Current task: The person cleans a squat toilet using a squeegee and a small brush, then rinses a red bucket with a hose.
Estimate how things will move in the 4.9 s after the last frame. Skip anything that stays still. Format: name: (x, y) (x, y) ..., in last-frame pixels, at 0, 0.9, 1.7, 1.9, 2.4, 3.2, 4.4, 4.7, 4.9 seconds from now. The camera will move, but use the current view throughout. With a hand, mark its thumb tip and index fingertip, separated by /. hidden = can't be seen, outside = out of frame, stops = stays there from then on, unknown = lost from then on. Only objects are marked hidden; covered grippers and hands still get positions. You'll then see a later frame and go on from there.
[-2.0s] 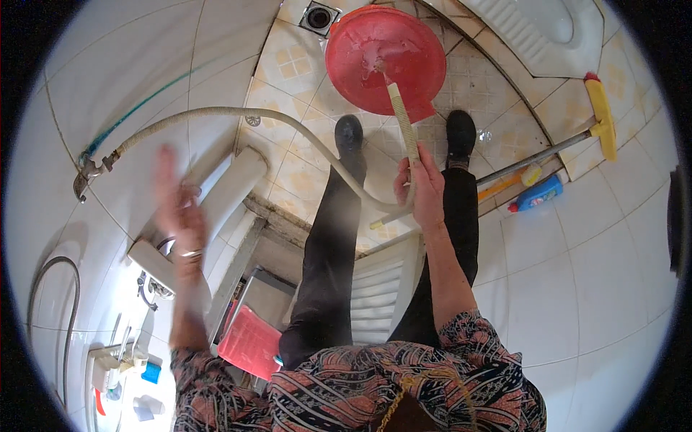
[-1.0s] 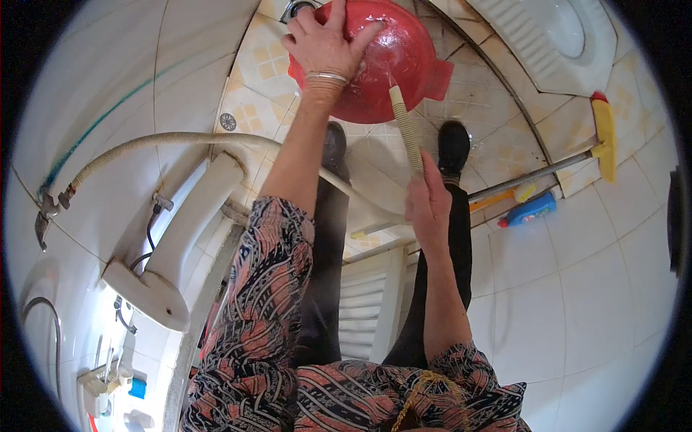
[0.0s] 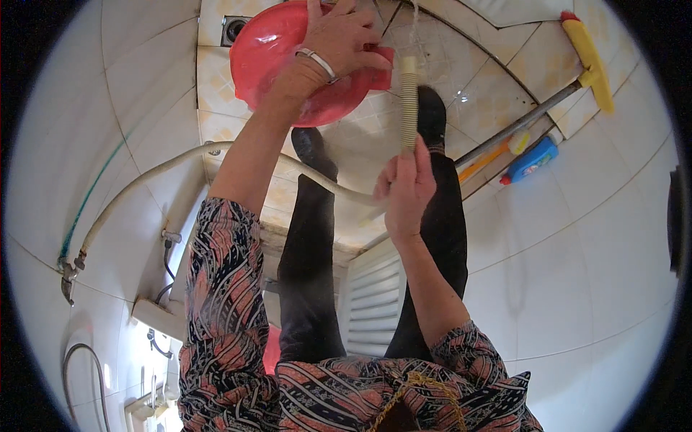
red lidded bucket: (306, 65) (306, 65) (300, 70) (294, 69) (300, 58) (303, 58) (288, 62) (301, 67) (299, 67)
beige corrugated hose: (283, 159) (272, 164) (247, 163) (240, 184) (238, 148) (240, 154) (272, 161) (271, 163) (271, 157)
left hand: (383, 64)/(369, 40) (367, 54)/(363, 37) (325, 99)/(275, 87) (298, 90)/(246, 89) (242, 109)/(255, 97) (226, 80)/(242, 70) outside (349, 44)/(335, 3) (350, 40)/(328, 19)
right hand: (402, 154)/(404, 133) (391, 161)/(391, 138) (375, 172)/(373, 148) (373, 173)/(370, 151) (406, 153)/(403, 135) (397, 160)/(395, 137) (378, 159)/(378, 139) stops

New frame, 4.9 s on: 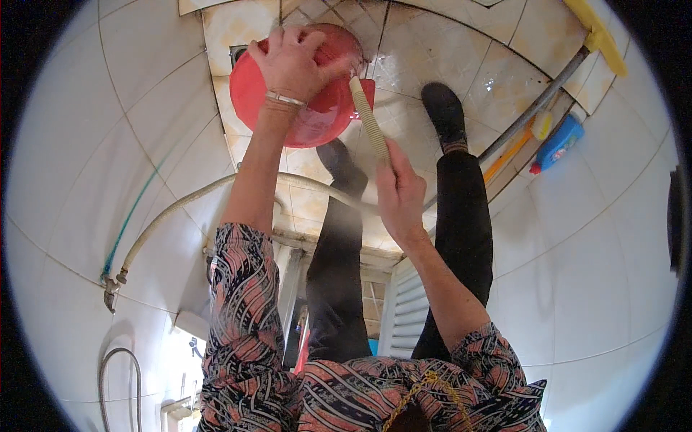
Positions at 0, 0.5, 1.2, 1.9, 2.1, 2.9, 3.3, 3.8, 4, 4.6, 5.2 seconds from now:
red lidded bucket: (296, 89) (289, 99) (321, 111) (327, 131) (324, 135) (328, 147) (328, 147) (328, 147) (338, 152) (351, 144) (373, 139)
beige corrugated hose: (283, 177) (276, 181) (279, 184) (282, 191) (291, 199) (285, 195) (292, 211) (274, 204) (281, 198) (276, 182) (284, 196)
left hand: (341, 53)/(315, 36) (327, 80)/(297, 35) (315, 82)/(285, 63) (295, 89)/(282, 84) (330, 99)/(326, 92) (344, 147)/(346, 106) (362, 101)/(348, 92) (304, 109)/(306, 104) (298, 133)/(299, 122) (316, 130)/(303, 118) (395, 159)/(392, 130)
right hand: (385, 163)/(388, 142) (371, 169)/(365, 154) (365, 177)/(363, 160) (367, 173)/(362, 157) (377, 168)/(371, 157) (378, 172)/(371, 173) (386, 175)/(378, 166) (391, 171)/(383, 158) (379, 179)/(370, 163) (396, 164)/(393, 143) (421, 146)/(426, 114)

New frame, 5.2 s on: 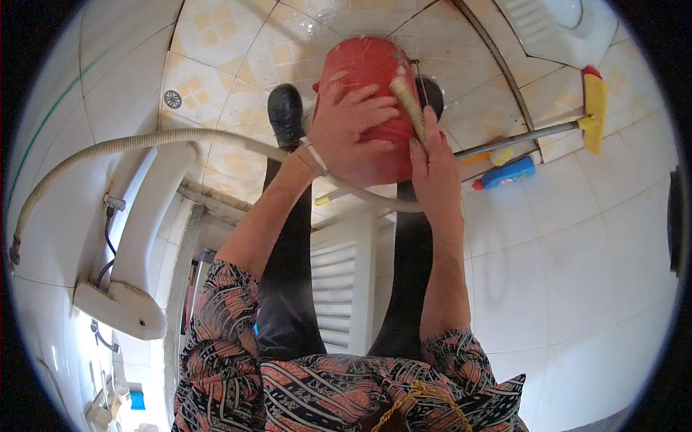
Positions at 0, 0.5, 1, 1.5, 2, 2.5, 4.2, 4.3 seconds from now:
red lidded bucket: (365, 110) (367, 152) (371, 154) (374, 152) (337, 118) (336, 115) (384, 139) (391, 139)
beige corrugated hose: (238, 140) (241, 164) (233, 175) (234, 185) (251, 100) (235, 146) (257, 167) (261, 159)
left hand: (382, 139)/(392, 110) (371, 101)/(351, 91) (396, 149)/(402, 126) (374, 104)/(357, 103) (210, 119)/(203, 107) (335, 73)/(358, 74) (356, 102)/(358, 113) (357, 107)/(359, 119)
right hand: (422, 139)/(439, 112) (405, 163)/(421, 142) (411, 168)/(418, 149) (426, 164)/(434, 157) (395, 156)/(403, 155) (405, 166)/(418, 138) (425, 169)/(441, 143) (431, 171)/(446, 146)

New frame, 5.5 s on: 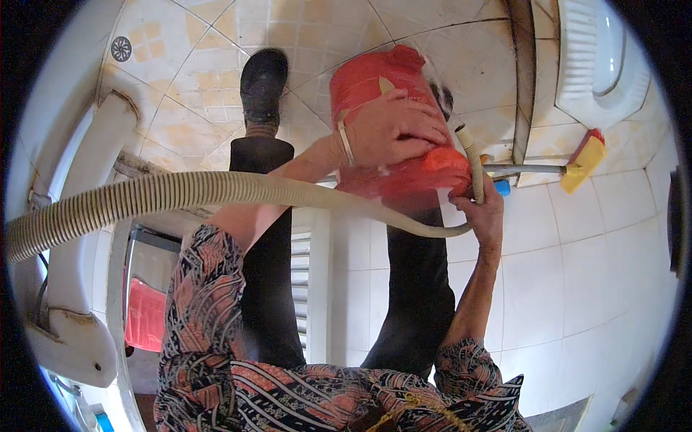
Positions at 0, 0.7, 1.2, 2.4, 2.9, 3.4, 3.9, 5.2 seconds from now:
red lidded bucket: (394, 125) (400, 133) (391, 119) (380, 128) (393, 126) (391, 95) stops
beige corrugated hose: (238, 188) (244, 158) (259, 62) (279, 67) (234, 90) (153, 63) (187, 52) (233, 56)
left hand: (420, 140)/(434, 135) (376, 82)/(371, 66) (408, 68)/(423, 65) (331, 93)/(331, 90) (336, 90)/(347, 74) (197, 80)/(219, 74) (336, 40)/(319, 14) (429, 63)/(427, 39)
right hand: (455, 194)/(464, 173) (463, 192)/(471, 172) (482, 161)/(488, 139) (442, 196)/(443, 167) (382, 210)/(382, 176) (384, 162)/(393, 122) (358, 173)/(366, 149) (364, 151)/(374, 149)

